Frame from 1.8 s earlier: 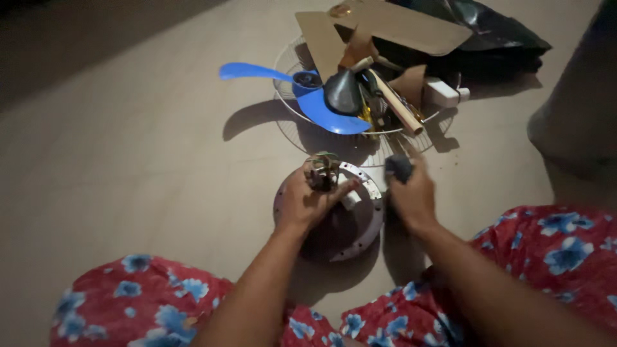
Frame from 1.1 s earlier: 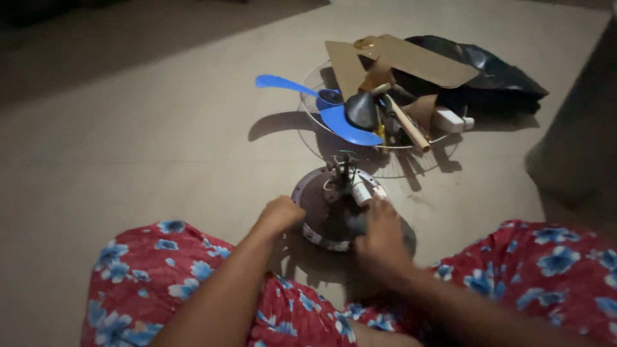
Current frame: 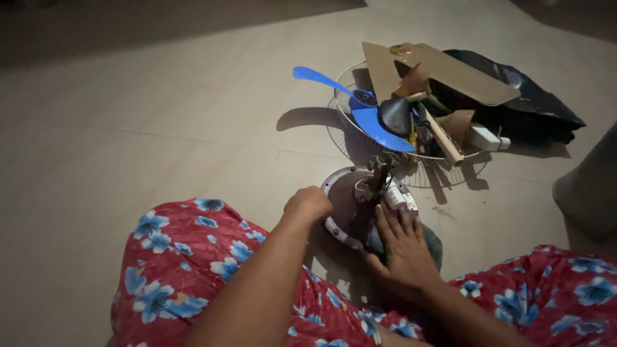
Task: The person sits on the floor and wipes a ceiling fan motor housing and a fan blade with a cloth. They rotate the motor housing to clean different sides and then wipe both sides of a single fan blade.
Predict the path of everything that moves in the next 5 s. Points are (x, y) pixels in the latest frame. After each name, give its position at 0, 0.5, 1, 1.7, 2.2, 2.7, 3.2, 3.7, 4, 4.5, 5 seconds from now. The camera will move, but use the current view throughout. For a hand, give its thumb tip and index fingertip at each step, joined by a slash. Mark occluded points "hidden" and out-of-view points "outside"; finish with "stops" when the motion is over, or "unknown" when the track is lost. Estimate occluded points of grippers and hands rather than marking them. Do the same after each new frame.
dark green plaid cloth: (405, 246) (406, 233) (398, 242) (390, 236) (403, 185) (401, 221) (372, 240) (436, 169) (411, 203) (405, 194) (412, 233)
left hand: (321, 210)/(317, 206) (346, 208)/(318, 219) (353, 207)/(332, 202) (350, 206)/(329, 201) (348, 206)/(326, 204) (348, 206)/(322, 208) (350, 204)/(326, 205) (352, 206)/(327, 206) (350, 205)/(326, 206) (350, 204)/(323, 201) (350, 205)/(325, 201)
right hand: (370, 255)/(381, 204) (379, 248)/(382, 214) (361, 265)/(369, 223) (386, 266)/(376, 221) (407, 200)/(397, 169) (420, 240)/(395, 210) (362, 280)/(344, 238) (449, 190)/(438, 168) (428, 230)/(399, 188) (419, 214)/(406, 181) (414, 190)/(396, 208)

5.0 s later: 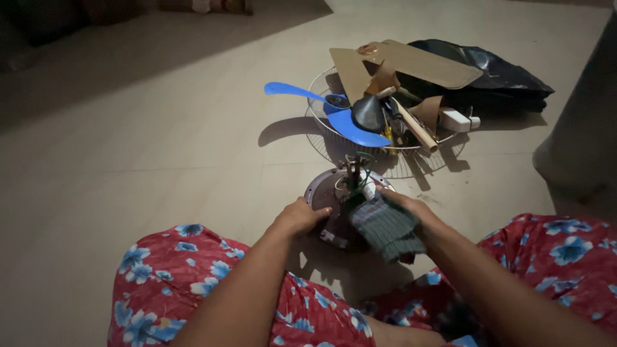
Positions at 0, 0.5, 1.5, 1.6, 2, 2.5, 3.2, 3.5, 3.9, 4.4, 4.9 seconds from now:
dark green plaid cloth: (387, 227) (380, 229) (397, 179) (371, 178) (394, 213) (371, 223) (384, 229) (372, 164) (384, 206) (381, 190) (375, 227)
right hand: (380, 187)/(369, 207) (365, 198)/(382, 213) (407, 193)/(391, 161) (378, 188)/(366, 155) (397, 212)/(389, 207) (386, 207)/(379, 207) (395, 211)/(390, 212) (387, 176)/(365, 150) (399, 222)/(375, 180) (391, 216)/(367, 182) (350, 258)/(327, 240)

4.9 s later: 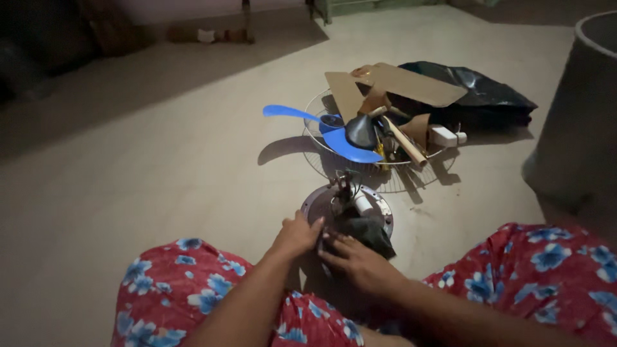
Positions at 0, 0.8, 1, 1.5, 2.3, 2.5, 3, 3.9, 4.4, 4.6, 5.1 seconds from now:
dark green plaid cloth: (364, 236) (366, 280) (326, 232) (318, 203) (310, 168) (331, 186) (314, 203) (326, 211) (362, 232) (385, 236) (379, 223)
left hand: (324, 219)/(300, 216) (353, 264)/(345, 229) (314, 201)/(298, 198) (311, 207)/(313, 203) (292, 183)/(320, 166) (318, 204)/(340, 187) (316, 218)/(318, 194) (332, 224)/(326, 201) (381, 268)/(381, 237) (375, 251)/(381, 225) (365, 223)/(364, 213)
right hand: (342, 267)/(320, 250) (383, 244)/(382, 209) (380, 232)/(381, 204) (380, 233)/(379, 203) (380, 233)/(377, 200) (381, 231)/(379, 199) (378, 231)/(380, 199) (379, 233)/(380, 201) (386, 230)/(385, 201) (391, 210)/(388, 211) (394, 212)/(386, 209)

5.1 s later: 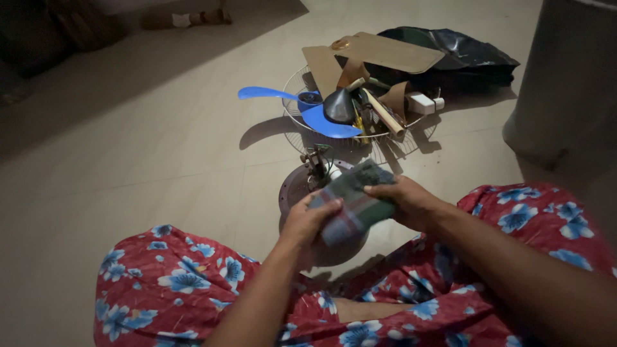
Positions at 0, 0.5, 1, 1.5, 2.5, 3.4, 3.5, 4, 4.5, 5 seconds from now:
dark green plaid cloth: (353, 201) (353, 203) (354, 220) (350, 208) (346, 207) outside (610, 158) (361, 178) (344, 207) (353, 179)
left hand: (337, 202)/(338, 193) (326, 202)/(335, 197) (336, 220)/(333, 203) (329, 201)/(340, 202) (340, 200)/(329, 184) (296, 190)/(280, 168) (298, 192)/(280, 170) (329, 230)/(288, 187) (322, 234)/(286, 188) (325, 235)/(284, 189)
right hand: (368, 190)/(362, 187) (370, 200)/(364, 197) (359, 214)/(353, 194) (371, 185)/(353, 188) (349, 211)/(343, 208) outside/(611, 185) unknown

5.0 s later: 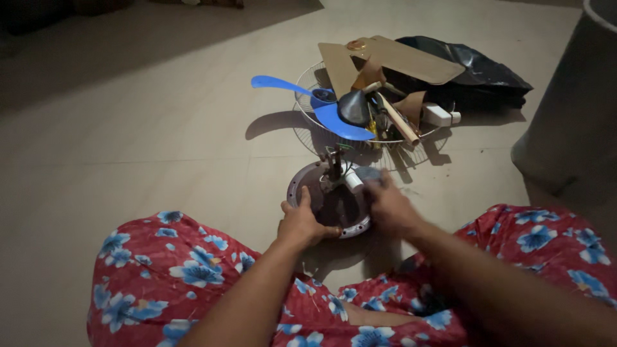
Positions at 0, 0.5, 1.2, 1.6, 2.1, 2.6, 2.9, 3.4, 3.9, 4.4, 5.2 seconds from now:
round brown ceiling fan motor housing: (332, 198) (334, 197) (339, 195) (340, 201) (335, 195) (343, 196) (342, 198) (337, 199) (345, 197) (341, 197) (339, 196)
dark green plaid cloth: (370, 181) (372, 180) (357, 211) (332, 206) (313, 179) (328, 169) (328, 156) (310, 147) (309, 186) (327, 213) (287, 189)
left hand: (340, 236)/(299, 185) (340, 234)/(298, 184) (331, 232)/(302, 184) (316, 193)/(309, 190) (304, 189)/(306, 159) (309, 182)/(323, 164) (319, 162)/(338, 143) (300, 151)/(328, 148) (299, 193)/(308, 165) (310, 223)/(311, 218) (303, 202)/(288, 191)
right hand: (381, 201)/(374, 180) (373, 203)/(380, 174) (349, 232)/(344, 199) (345, 207)/(336, 192) (368, 219)/(368, 181) (372, 217)/(376, 192) (378, 207)/(377, 196) (380, 204)/(377, 197) (381, 206)/(378, 195) (379, 212)/(379, 194) (376, 215)/(379, 195)

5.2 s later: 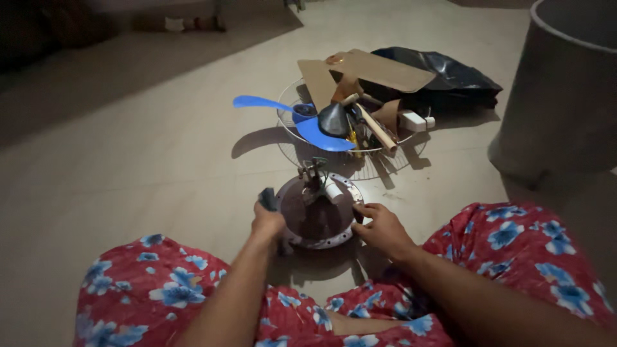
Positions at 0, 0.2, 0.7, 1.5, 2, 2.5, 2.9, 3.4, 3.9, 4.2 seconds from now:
dark green plaid cloth: (270, 207) (270, 206) (301, 256) (342, 259) (403, 193) (350, 246) (351, 192) (339, 183) (335, 166) (351, 195)
left hand: (286, 218)/(271, 209) (283, 213)/(285, 210) (293, 230)/(294, 225) (339, 256)/(348, 251) (295, 220)/(267, 194) (309, 231)/(270, 196) (322, 239)/(273, 199) (324, 244)/(280, 194) (311, 239)/(282, 187) (298, 236)/(276, 191)
right hand: (355, 225)/(356, 205) (354, 228)/(356, 205) (348, 231)/(350, 209) (347, 222)/(336, 227) (395, 198)/(394, 198) (351, 242)/(356, 206) (360, 218)/(338, 185) (356, 199)/(328, 175) (354, 186)/(333, 163) (364, 209)/(348, 190)

